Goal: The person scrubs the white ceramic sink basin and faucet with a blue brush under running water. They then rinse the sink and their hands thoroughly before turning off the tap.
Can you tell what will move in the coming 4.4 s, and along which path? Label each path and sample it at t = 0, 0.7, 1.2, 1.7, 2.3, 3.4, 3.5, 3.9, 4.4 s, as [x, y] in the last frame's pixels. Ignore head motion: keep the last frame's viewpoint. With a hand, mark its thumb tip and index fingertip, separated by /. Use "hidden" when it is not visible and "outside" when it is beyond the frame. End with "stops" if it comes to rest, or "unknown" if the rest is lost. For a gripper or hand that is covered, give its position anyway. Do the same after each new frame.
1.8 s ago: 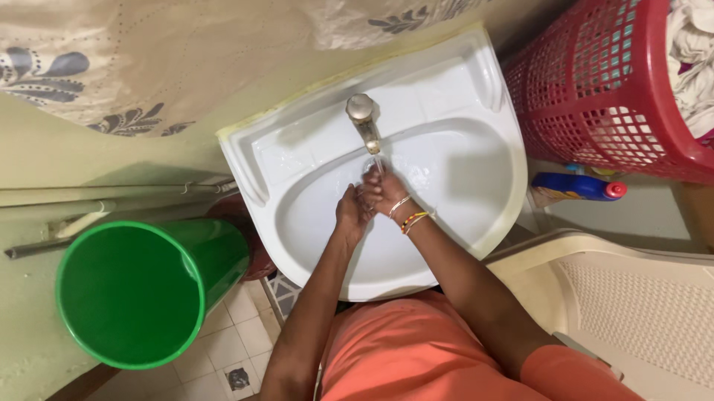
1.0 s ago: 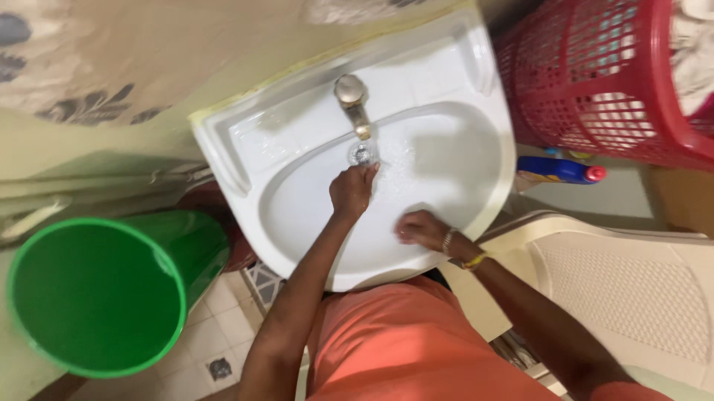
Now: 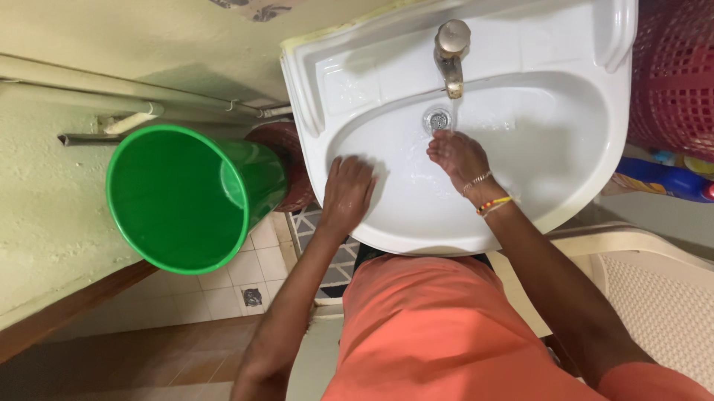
left hand: [374, 179]/[368, 171] [379, 258]/[383, 214] [416, 217]/[423, 210] [438, 146]/[451, 144] [344, 224]/[343, 183] [430, 124]/[442, 122] [444, 123]/[455, 118] [416, 131]/[427, 138] [411, 119]/[402, 94]
right hand: [448, 132]/[437, 133] [546, 234]/[532, 191] [428, 224]/[437, 216] [448, 147]/[439, 139] [556, 147]/[552, 124] [424, 129]/[423, 140] [462, 113]/[453, 112] [440, 139]/[429, 139] [509, 84]/[490, 77]

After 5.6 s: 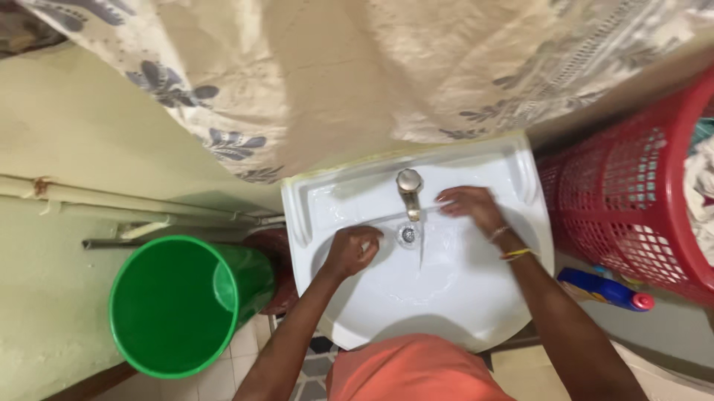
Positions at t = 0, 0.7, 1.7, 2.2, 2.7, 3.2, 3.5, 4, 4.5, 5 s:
left hand: [375, 242]/[380, 236] [371, 226]/[357, 195] [382, 251]/[387, 222] [386, 263]/[394, 236] [387, 277]/[393, 256] [411, 234]/[419, 239] [398, 236]/[408, 237] [367, 242]/[346, 205] [383, 274]/[392, 242] [394, 242]/[408, 238]
right hand: [455, 189]/[445, 190] [471, 178]/[459, 174] [447, 235]/[427, 208] [455, 250]/[427, 235] [418, 264]/[414, 255] [417, 243]/[408, 240] [432, 244]/[423, 242] [460, 226]/[457, 214] [451, 262]/[429, 240] [430, 243]/[421, 244]

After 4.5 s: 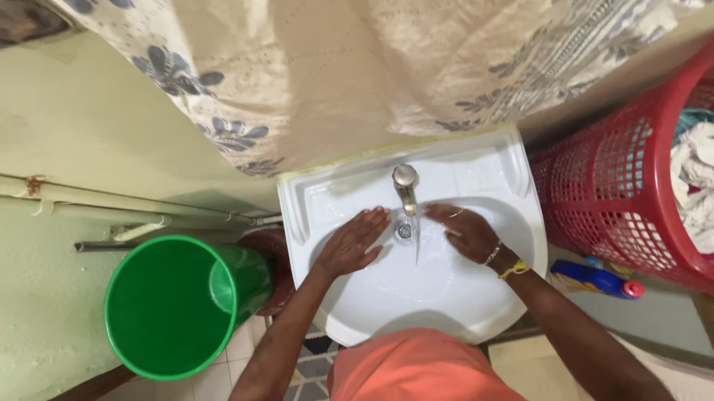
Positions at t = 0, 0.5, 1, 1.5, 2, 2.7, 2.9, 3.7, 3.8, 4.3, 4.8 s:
left hand: [380, 247]/[388, 216] [389, 217]/[404, 212] [390, 222]/[406, 216] [392, 191]/[403, 179] [398, 178]/[393, 159] [375, 217]/[374, 180] [383, 232]/[391, 203] [367, 227]/[370, 204] [355, 208]/[342, 179] [365, 198]/[342, 171] [355, 182]/[366, 169]
right hand: [447, 233]/[425, 212] [425, 217]/[416, 218] [423, 219]/[416, 218] [428, 190]/[417, 181] [423, 169]/[417, 155] [468, 187]/[463, 148] [473, 198]/[446, 170] [466, 198]/[446, 178] [466, 182]/[462, 153] [463, 179]/[466, 146] [419, 164]/[402, 158]

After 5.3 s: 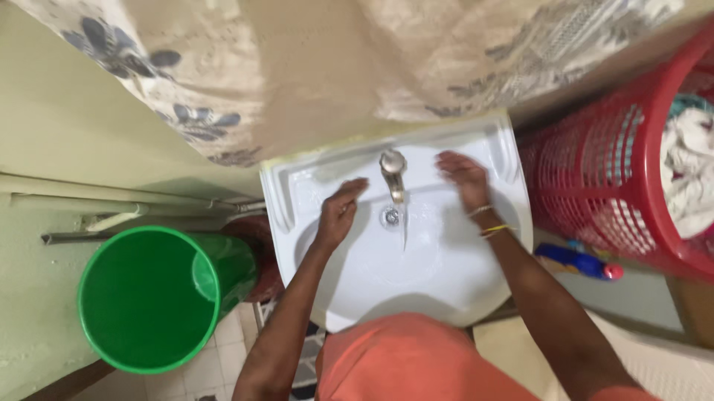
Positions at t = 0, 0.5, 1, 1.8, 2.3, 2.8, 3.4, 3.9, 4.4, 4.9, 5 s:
left hand: [352, 207]/[366, 188] [369, 185]/[378, 181] [366, 215]/[374, 216] [380, 242]/[375, 213] [388, 253]/[390, 239] [335, 236]/[337, 220] [358, 230]/[363, 226] [409, 227]/[411, 235] [339, 238]/[346, 238] [414, 232]/[421, 229] [422, 231]/[425, 234]
right hand: [451, 170]/[444, 155] [418, 182]/[413, 177] [450, 188]/[441, 189] [419, 229]/[411, 222] [489, 240]/[481, 235] [417, 336]/[395, 323] [407, 227]/[401, 233] [442, 234]/[429, 230] [393, 220]/[391, 223] [456, 210]/[457, 213] [457, 233]/[457, 237]

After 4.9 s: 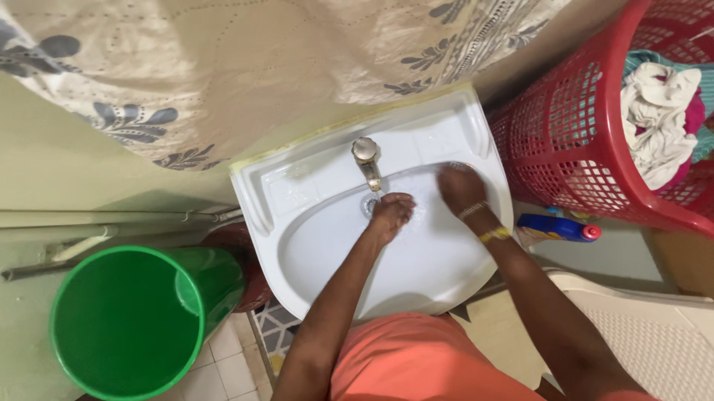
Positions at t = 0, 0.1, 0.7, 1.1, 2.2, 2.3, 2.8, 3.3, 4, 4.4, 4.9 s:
left hand: [403, 204]/[409, 200] [410, 202]/[414, 205] [390, 199]/[398, 197] [322, 214]/[288, 185] [354, 215]/[355, 192] [354, 190]/[345, 160] [332, 203]/[325, 178] [349, 225]/[348, 194] [360, 232]/[356, 200] [302, 208]/[270, 178] [342, 175]/[349, 138]
right hand: [442, 177]/[444, 181] [446, 200]/[446, 204] [401, 195]/[393, 188] [431, 174]/[437, 141] [432, 178]/[411, 160] [431, 155]/[416, 134] [452, 159]/[438, 142] [439, 182]/[420, 166] [432, 173]/[420, 151] [431, 178]/[422, 159] [409, 138]/[381, 124]

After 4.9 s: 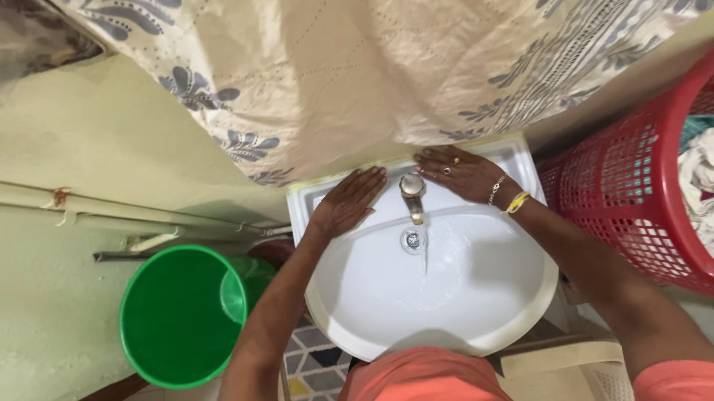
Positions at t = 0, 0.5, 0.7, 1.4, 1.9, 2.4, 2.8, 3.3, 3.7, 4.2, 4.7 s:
left hand: [375, 210]/[384, 177] [357, 220]/[367, 180] [371, 215]/[378, 182] [344, 254]/[327, 250] [327, 307]/[328, 277] [395, 371]/[382, 328] [392, 246]/[406, 250] [376, 305]/[374, 284] [386, 367]/[380, 321] [406, 242]/[416, 244] [384, 259]/[384, 240]
right hand: [441, 180]/[415, 166] [450, 187]/[444, 149] [461, 198]/[463, 162] [508, 227]/[525, 215] [523, 256]/[508, 240] [425, 366]/[422, 332] [408, 257]/[404, 259] [487, 250]/[481, 237] [472, 337]/[465, 304] [409, 246]/[407, 254] [465, 219]/[456, 213]

